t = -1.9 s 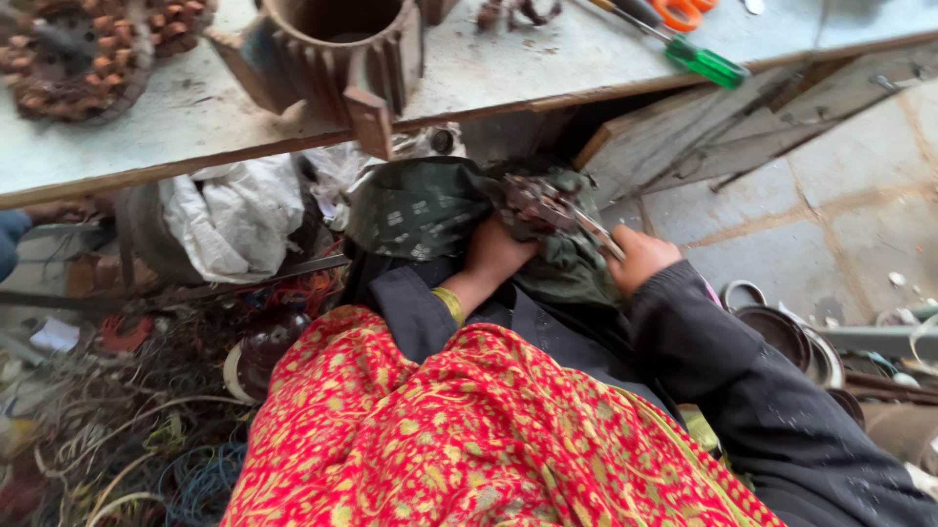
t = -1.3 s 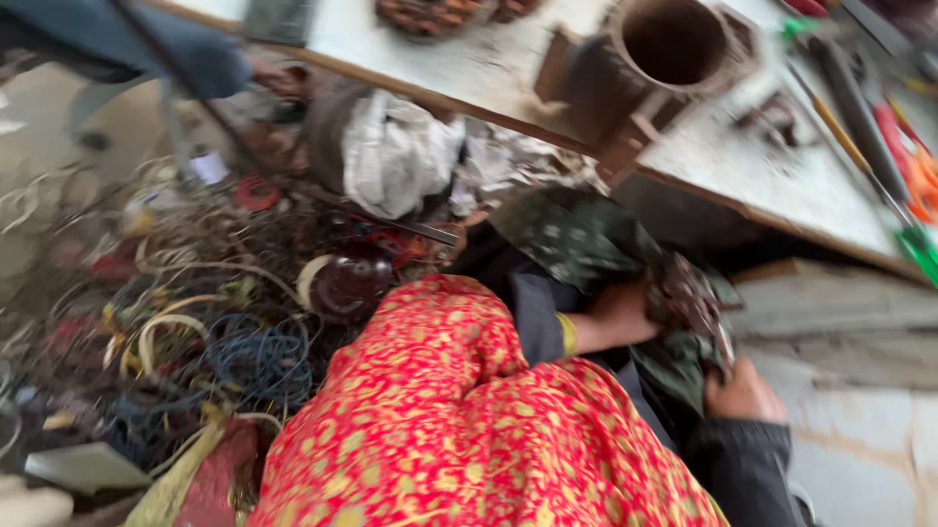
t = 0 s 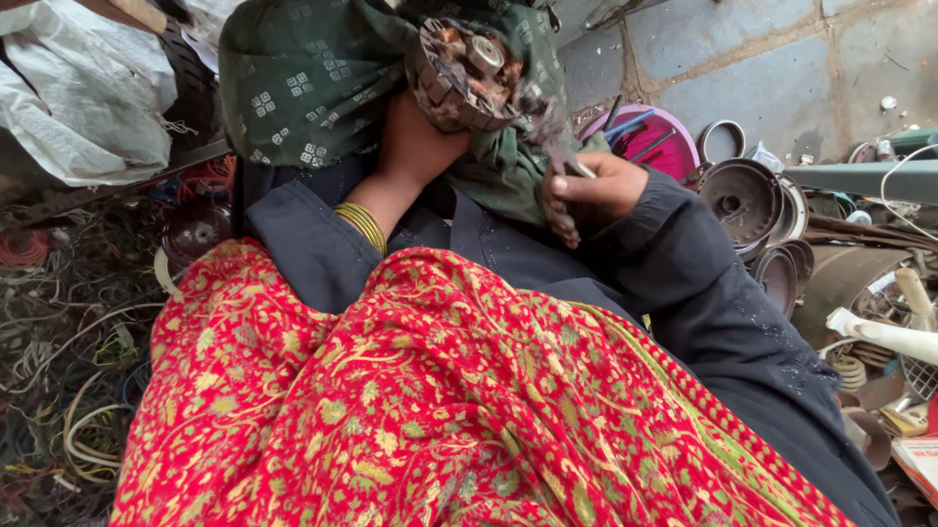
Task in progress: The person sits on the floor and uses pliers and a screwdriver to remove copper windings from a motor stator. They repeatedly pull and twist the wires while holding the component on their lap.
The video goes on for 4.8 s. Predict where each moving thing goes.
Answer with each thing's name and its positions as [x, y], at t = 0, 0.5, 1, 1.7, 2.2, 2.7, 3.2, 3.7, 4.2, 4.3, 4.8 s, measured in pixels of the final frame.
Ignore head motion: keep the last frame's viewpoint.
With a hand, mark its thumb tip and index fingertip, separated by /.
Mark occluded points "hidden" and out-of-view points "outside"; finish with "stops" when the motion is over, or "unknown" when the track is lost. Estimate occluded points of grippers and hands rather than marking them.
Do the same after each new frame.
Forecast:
round motor stator with copper windings: [466, 73] [467, 66] [468, 57] [474, 59] [473, 60] [469, 57] [474, 55] [476, 55] [475, 53] [476, 56] [461, 55]
short-jawed metal pliers: [558, 149] [584, 24] hidden hidden hidden hidden hidden hidden hidden hidden hidden
long-nose steel pliers: hidden hidden hidden hidden hidden hidden hidden hidden hidden outside [554, 166]
left hand: [475, 127]/[462, 87] [475, 122]/[460, 74] [475, 111]/[459, 66] [484, 112]/[464, 62] [488, 110]/[462, 57] [486, 108]/[461, 57] [487, 108]/[464, 53] [490, 107]/[469, 54] [488, 105]/[462, 45] [487, 105]/[463, 47] [466, 108]/[459, 64]
right hand: [560, 182]/[560, 206] [579, 80]/[563, 63] outside outside outside outside outside outside outside outside [556, 193]/[550, 156]

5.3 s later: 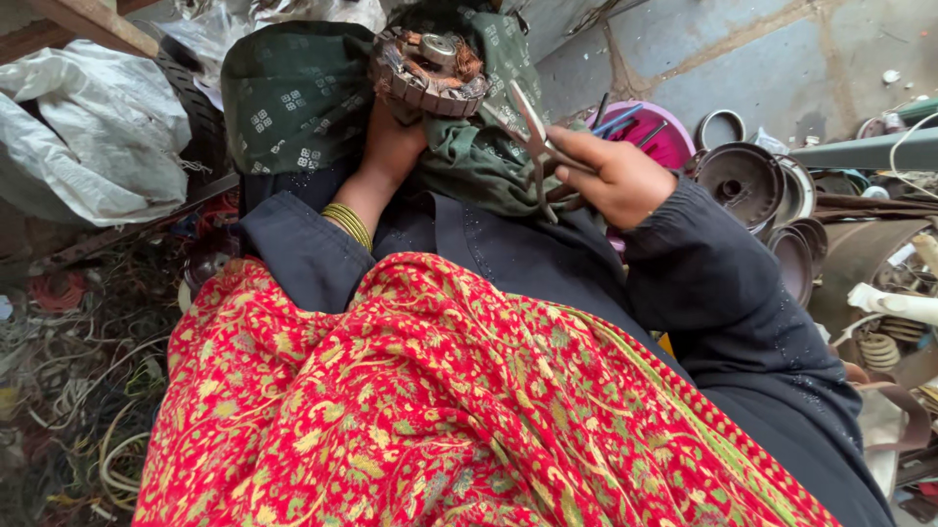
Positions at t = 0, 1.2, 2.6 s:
long-nose steel pliers: [539, 146] [543, 142] [515, 109]
left hand: [444, 115]/[429, 67] [451, 118]/[447, 80] [453, 122]/[443, 85]
right hand: [559, 172]/[543, 128] [565, 167]/[547, 120] [522, 145]/[511, 98]

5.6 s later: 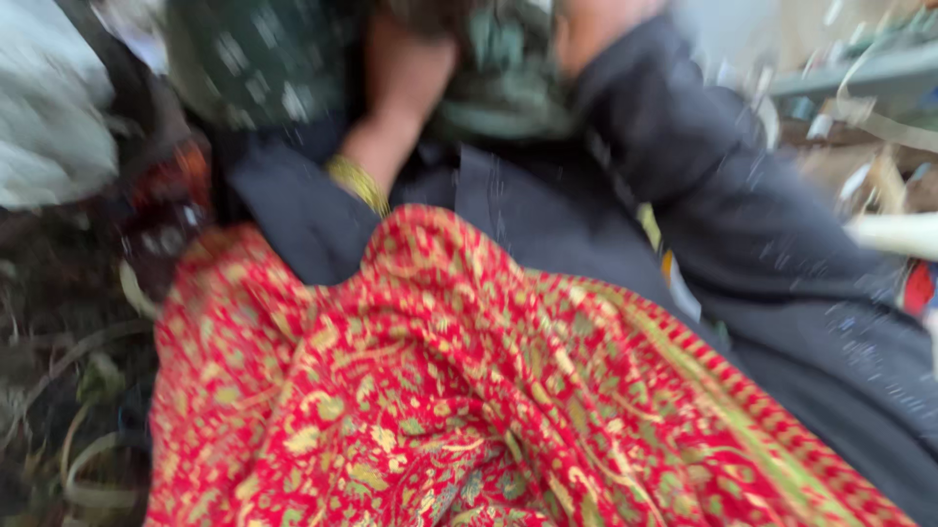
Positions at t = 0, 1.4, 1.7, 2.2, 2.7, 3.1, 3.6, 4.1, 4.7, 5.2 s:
round motor stator with copper windings: hidden [473, 12] [480, 18] outside outside outside outside [477, 7] outside outside
long-nose steel pliers: hidden [529, 104] [536, 107] [544, 12] outside [570, 7] [573, 70] [554, 63] [531, 5] [549, 19]
right hand: [558, 45]/[568, 31] [527, 167]/[540, 184] [540, 166]/[551, 184] [569, 60]/[587, 39] [583, 11]/[604, 3] [586, 68]/[600, 41] [634, 76]/[551, 112] [549, 114]/[557, 118] [546, 38]/[556, 31] [547, 79]/[564, 75]

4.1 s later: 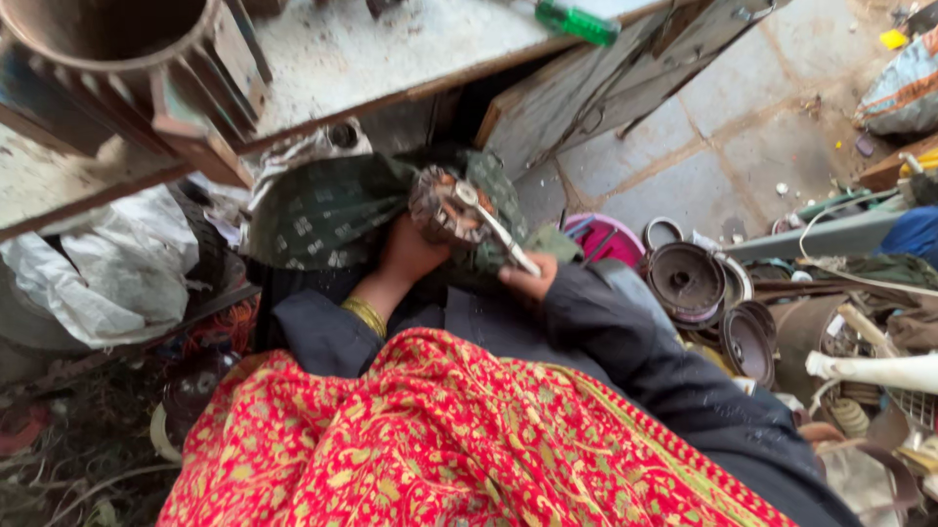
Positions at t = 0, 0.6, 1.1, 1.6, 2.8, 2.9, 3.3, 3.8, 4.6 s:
round motor stator with copper windings: [451, 208] [435, 192] [449, 192] [454, 209] [455, 203] [452, 204] [458, 212] [426, 188] [450, 197]
long-nose steel pliers: [507, 242] [487, 207] [499, 215] [494, 253] [505, 243] [496, 251] [506, 251] [476, 203] [489, 222]
left hand: [454, 237]/[450, 203] [447, 220]/[444, 194] [457, 221]/[452, 199] [456, 232]/[454, 204] [467, 236]/[460, 201] [469, 239]/[458, 199] [471, 240]/[460, 216] [447, 210]/[436, 186] [455, 220]/[451, 192]
right hand: [506, 275]/[513, 279] [498, 226]/[506, 222] [500, 251]/[514, 249] [499, 291]/[506, 306] [520, 284]/[500, 265] [534, 276]/[502, 279] [497, 280]/[503, 278] [487, 218]/[501, 221] [494, 256]/[501, 257]

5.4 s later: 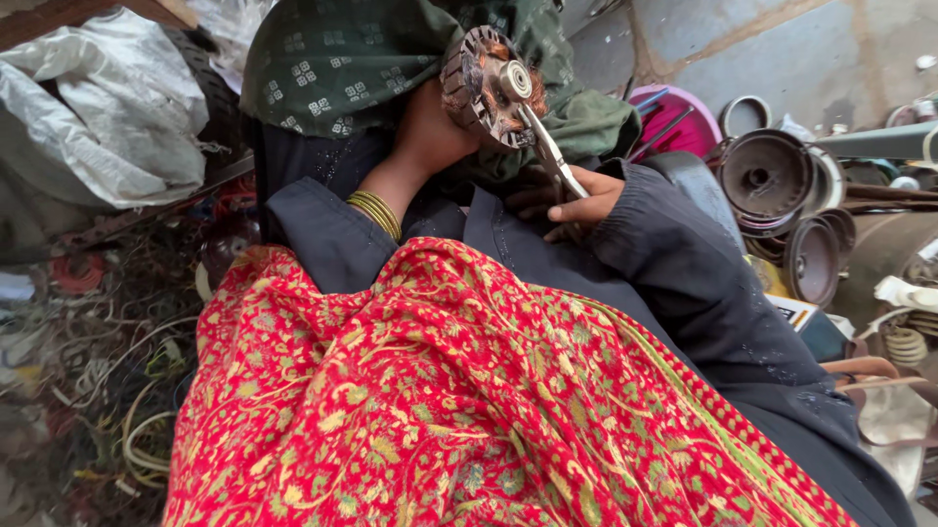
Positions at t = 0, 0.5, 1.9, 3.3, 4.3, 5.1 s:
round motor stator with copper windings: [494, 86] [492, 87] [476, 71] [495, 54] [490, 35] [487, 48]
long-nose steel pliers: [551, 155] [551, 162] [568, 134] [570, 120] [573, 77] [581, 98]
left hand: [505, 121]/[500, 80] [505, 120]/[501, 81] [470, 115]/[469, 65] [495, 90]/[492, 60] [496, 79]/[501, 32] [495, 73]/[490, 36]
right hand: [559, 218]/[528, 171] [587, 236]/[531, 171] [610, 155]/[583, 139] [586, 155]/[586, 132] [594, 134]/[591, 116] [575, 149]/[597, 100]

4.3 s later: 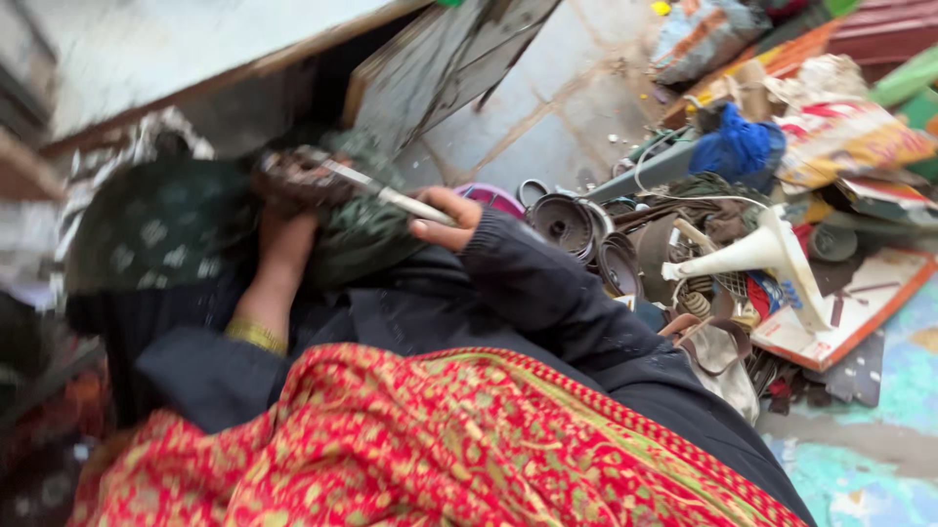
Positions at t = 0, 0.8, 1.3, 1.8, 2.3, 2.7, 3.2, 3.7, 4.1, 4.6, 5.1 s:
round motor stator with copper windings: [303, 176] [304, 187] [307, 189] [309, 176] [339, 182] [322, 199] [280, 182] [295, 166] [311, 175] [305, 202] [308, 220]
long-nose steel pliers: [384, 193] [394, 208] [407, 205] [385, 187] [415, 214] [397, 238] [359, 179] [375, 163] [390, 190] [402, 244] [397, 255]
left hand: [321, 209]/[313, 172] [318, 204]/[303, 176] [324, 212]/[316, 181] [328, 196]/[317, 171] [352, 208]/[339, 185] [341, 224]/[335, 196] [303, 209]/[291, 189] [325, 192]/[314, 175] [339, 205]/[312, 189] [320, 233]/[301, 196] [344, 248]/[329, 204]
right hand: [417, 231]/[411, 218] [403, 248]/[409, 206] [431, 247]/[415, 229] [405, 208]/[416, 198] [427, 244]/[435, 261] [405, 273]/[416, 291] [403, 204]/[401, 170] [397, 180]/[402, 167] [410, 239]/[405, 224] [430, 220]/[380, 273] [422, 260]/[442, 300]

